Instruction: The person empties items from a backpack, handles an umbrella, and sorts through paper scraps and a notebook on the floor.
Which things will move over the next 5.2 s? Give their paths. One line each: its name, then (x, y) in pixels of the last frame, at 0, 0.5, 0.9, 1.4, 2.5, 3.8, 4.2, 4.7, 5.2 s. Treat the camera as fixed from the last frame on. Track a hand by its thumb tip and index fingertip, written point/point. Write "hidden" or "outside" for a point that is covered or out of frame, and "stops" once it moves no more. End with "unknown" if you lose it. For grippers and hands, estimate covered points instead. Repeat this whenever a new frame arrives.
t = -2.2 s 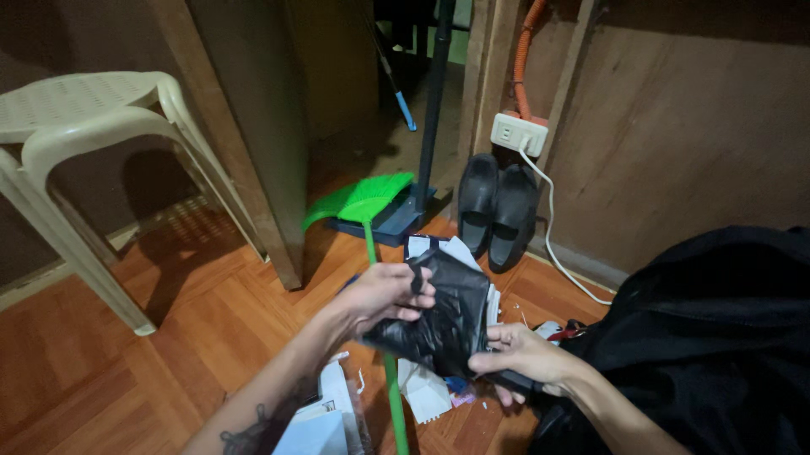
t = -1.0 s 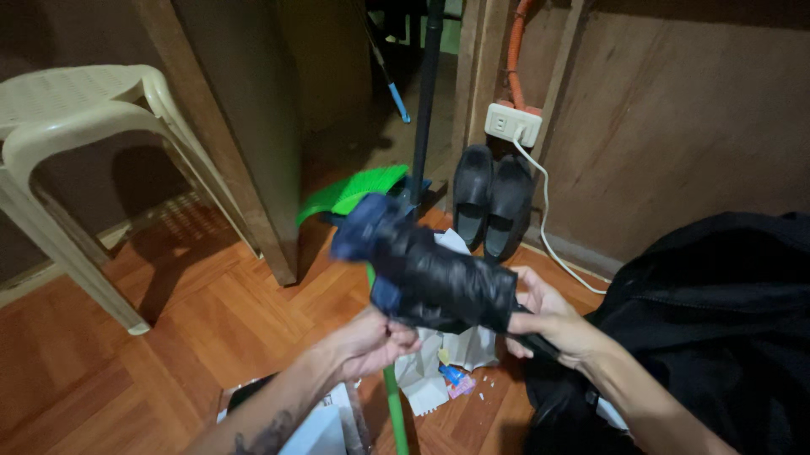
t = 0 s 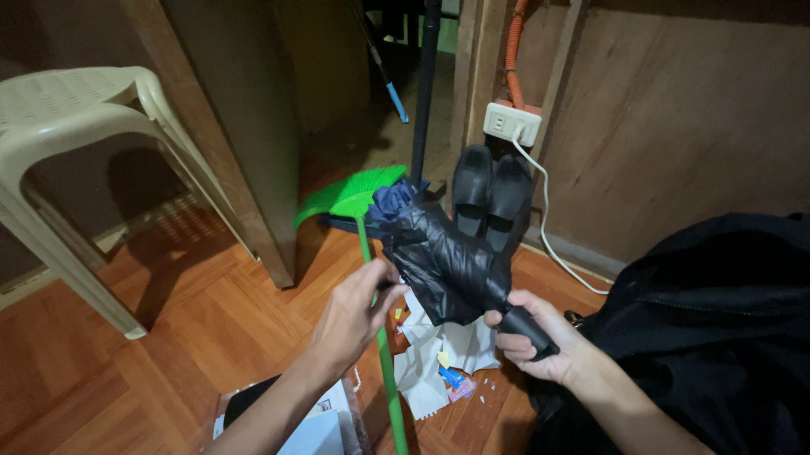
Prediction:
black folding umbrella: (449, 263) (463, 257) (415, 258) (406, 284) (400, 348) (260, 357) hidden hidden hidden
black backpack: (702, 335) (702, 335) (702, 335) (702, 335) (702, 335) (702, 335) (702, 335) (678, 368) (783, 412)
left hand: (407, 293)/(394, 282) (406, 290)/(402, 279) (403, 296)/(411, 265) (383, 277)/(390, 268) (381, 355)/(389, 345) (250, 360)/(255, 354) (333, 376)/(336, 360) outside/(587, 438) (629, 441)/(634, 414)
right hand: (512, 296)/(501, 319) (520, 300)/(505, 323) (460, 317)/(453, 298) (454, 337)/(458, 321) (469, 360)/(457, 322) (305, 385)/(302, 340) (383, 402)/(375, 383) (617, 419)/(605, 413) (707, 363)/(711, 342)

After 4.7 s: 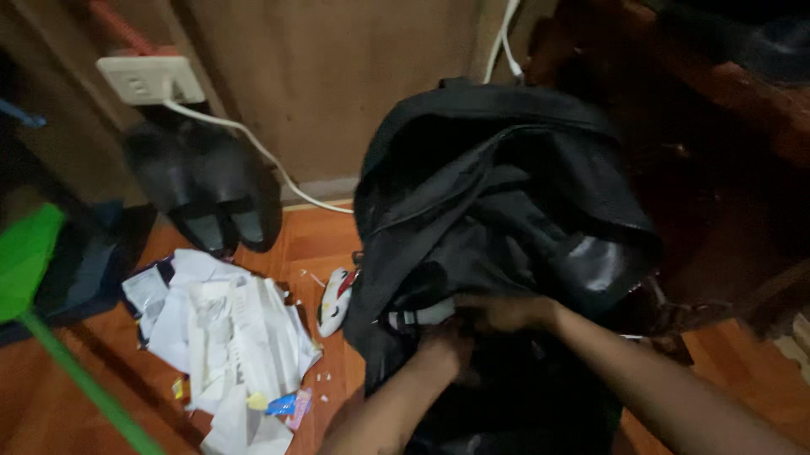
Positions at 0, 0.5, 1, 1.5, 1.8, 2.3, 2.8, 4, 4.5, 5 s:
black backpack: (500, 253) (578, 248) (576, 238) (576, 238) (576, 238) (576, 244) (579, 250) (551, 227) (548, 223) (526, 204)
blue Sumo and brown snack wrappers: hidden hidden (469, 336) (308, 302) (316, 262) (294, 288) stops
small red wrapper: hidden hidden hidden (537, 327) (537, 327) (556, 330) (535, 307) (378, 247) stops
handwritten lined paper sheet: hidden (513, 297) (513, 297) (513, 297) (513, 297) (513, 297) (513, 297) (513, 285) (462, 291) (473, 237)
left hand: (472, 373)/(466, 340) (496, 324)/(493, 299) (449, 312)/(463, 281) (294, 283)/(297, 249) (316, 275)/(306, 250) (548, 345)/(536, 327) (504, 316)/(509, 304) (492, 226)/(508, 195) (492, 225)/(499, 192) (448, 259)/(426, 234)
right hand: (478, 315)/(469, 314) (526, 231)/(525, 212) (510, 228)/(455, 265) (357, 278)/(354, 258) (410, 352)/(418, 334) (573, 187)/(577, 180) (551, 202)/(573, 189) (472, 312)/(466, 277) (475, 298)/(472, 289) (476, 274)/(464, 266)

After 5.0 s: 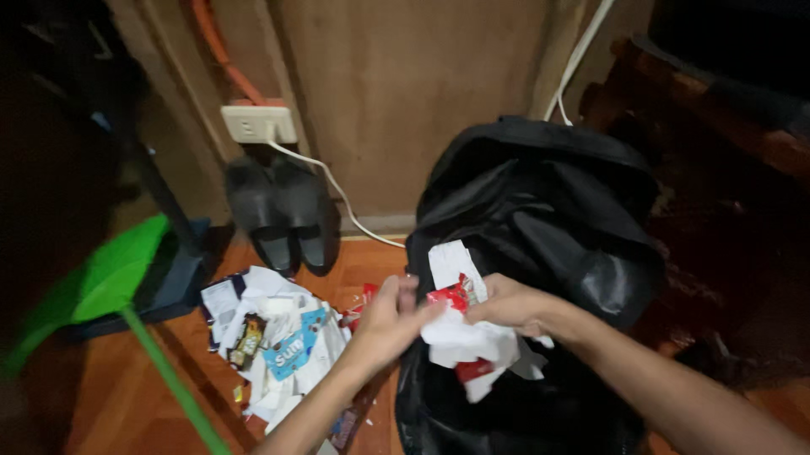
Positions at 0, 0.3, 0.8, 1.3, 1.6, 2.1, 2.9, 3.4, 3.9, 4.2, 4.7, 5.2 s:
red snack wrapper: (451, 297) (369, 287) (304, 255) (280, 268) (269, 275) outside stops
handwritten lined paper sheet: (458, 284) (405, 289) (366, 248) (334, 268) (316, 279) (323, 338) (318, 314) (315, 328) (319, 322) (334, 347) (330, 359) (324, 366)
crumpled white paper: (466, 339) (371, 315) (310, 270) (306, 293) (304, 306) (276, 315) (238, 308) (252, 304) (284, 308) (296, 309) (297, 319) (305, 326)
patterned paper strip: hidden hidden hidden hidden hidden (331, 355) (337, 340) (343, 350) (318, 355) (336, 349) (349, 362) (339, 367)
left hand: (436, 309)/(413, 285) (356, 312)/(344, 299) unknown
right hand: (465, 321)/(452, 314) (393, 303)/(384, 293) (346, 263)/(339, 256) (325, 262)/(316, 256) (313, 291)/(301, 286) (326, 331)/(342, 287) (336, 312)/(331, 282) (331, 322)/(322, 294) (317, 309)/(326, 300) (327, 295)/(324, 307) (321, 309)/(315, 321) (332, 312)/(331, 314)

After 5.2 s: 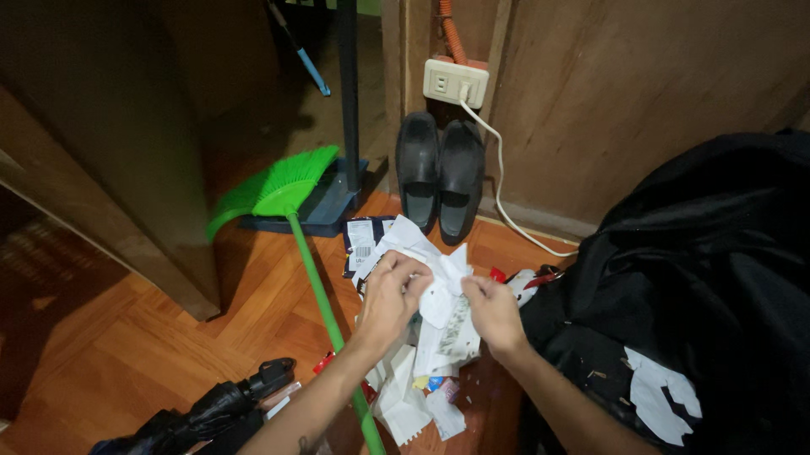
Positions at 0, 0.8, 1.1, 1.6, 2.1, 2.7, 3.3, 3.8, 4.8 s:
handwritten lined paper sheet: (445, 329) (463, 286) (472, 294) (415, 275) (448, 261) (430, 281) (435, 274) (459, 291) (469, 266)
crumpled white paper: (442, 286) (420, 228) (416, 260) hidden hidden hidden hidden hidden hidden
patterned paper strip: (456, 335) (474, 306) (483, 326) (472, 314) (454, 288) (463, 271) hidden hidden hidden
left hand: (424, 280)/(425, 273) (378, 255)/(375, 254) (409, 273)/(403, 267) (398, 269)/(401, 268) (452, 309)/(446, 283) (429, 277)/(425, 272) (426, 279)/(412, 260) (445, 289)/(425, 260) (433, 285)/(434, 275)
right hand: (465, 282)/(460, 283) (489, 273)/(482, 266) (478, 295)/(491, 257) (478, 285)/(484, 259) (473, 266)/(472, 271) (483, 263)/(476, 276) (458, 269)/(451, 270) (470, 275)/(463, 277) (503, 289)/(498, 277)

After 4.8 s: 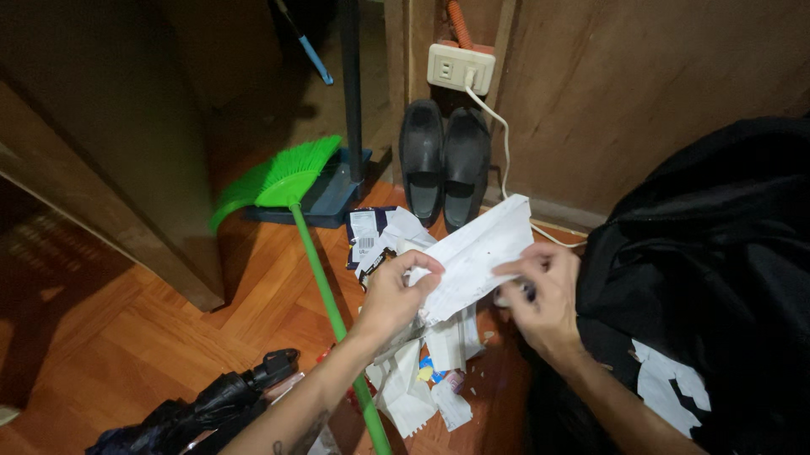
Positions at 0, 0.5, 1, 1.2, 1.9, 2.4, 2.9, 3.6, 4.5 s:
handwritten lined paper sheet: (475, 259) (468, 272) (444, 267) (450, 276) (452, 274) (440, 285) (455, 300) (441, 314) (378, 324)
left hand: (438, 278)/(439, 268) (450, 288)/(440, 276) (397, 235)/(393, 236) (402, 237)/(398, 238) (406, 227)/(402, 229) (382, 215)/(377, 216) (417, 230)/(379, 208) (377, 277)/(363, 271) (295, 311)/(289, 304)
right hand: (509, 283)/(505, 270) (480, 281)/(480, 257) (485, 291)/(515, 263) (487, 288)/(484, 265) (495, 324)/(493, 284) (492, 312)/(495, 298) (497, 266)/(501, 271) (491, 269)/(510, 270) (428, 336)/(417, 301)

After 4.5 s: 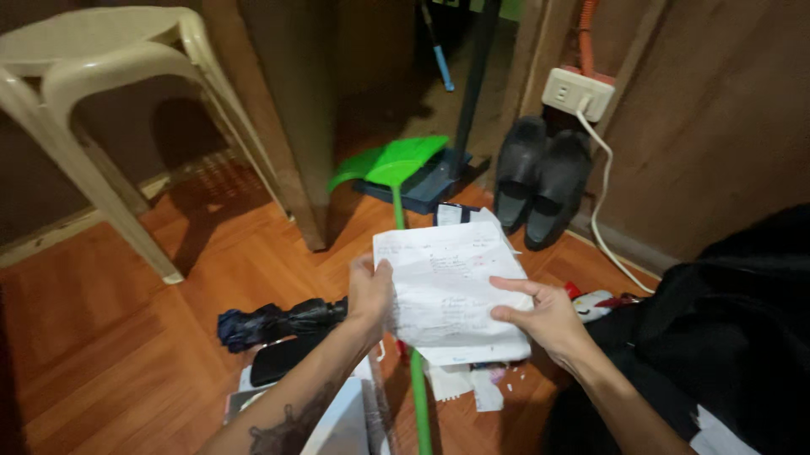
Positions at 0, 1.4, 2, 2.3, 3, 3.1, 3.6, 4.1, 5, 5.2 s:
handwritten lined paper sheet: (451, 291) (333, 371) (324, 444) (334, 440) (353, 416) (377, 390) hidden hidden hidden hidden
light blue spiral notebook: (335, 423) (335, 423) (335, 423) outside outside outside (238, 453) (308, 443) hidden hidden
torn white paper scrap: (718, 434) (718, 434) (718, 434) (718, 434) (718, 434) (718, 434) (718, 434) (718, 434) (692, 439) (689, 397)
left hand: (387, 258)/(382, 253) (311, 366)/(301, 374) (256, 450)/outside outside/(258, 447) outside/(270, 450) (224, 452)/(264, 444) (186, 454)/(244, 438) (301, 451)/(243, 380) (679, 409)/(694, 403) (662, 360)/(670, 346)
right hand: (493, 313)/(490, 282) (365, 362)/(365, 339) (352, 431)/(359, 419) (358, 420)/(344, 414) (369, 407)/(348, 403) (369, 395)/(348, 390) (333, 408)/(318, 411) (389, 367)/(388, 354) (686, 448)/(681, 421) (686, 416)/(679, 399)

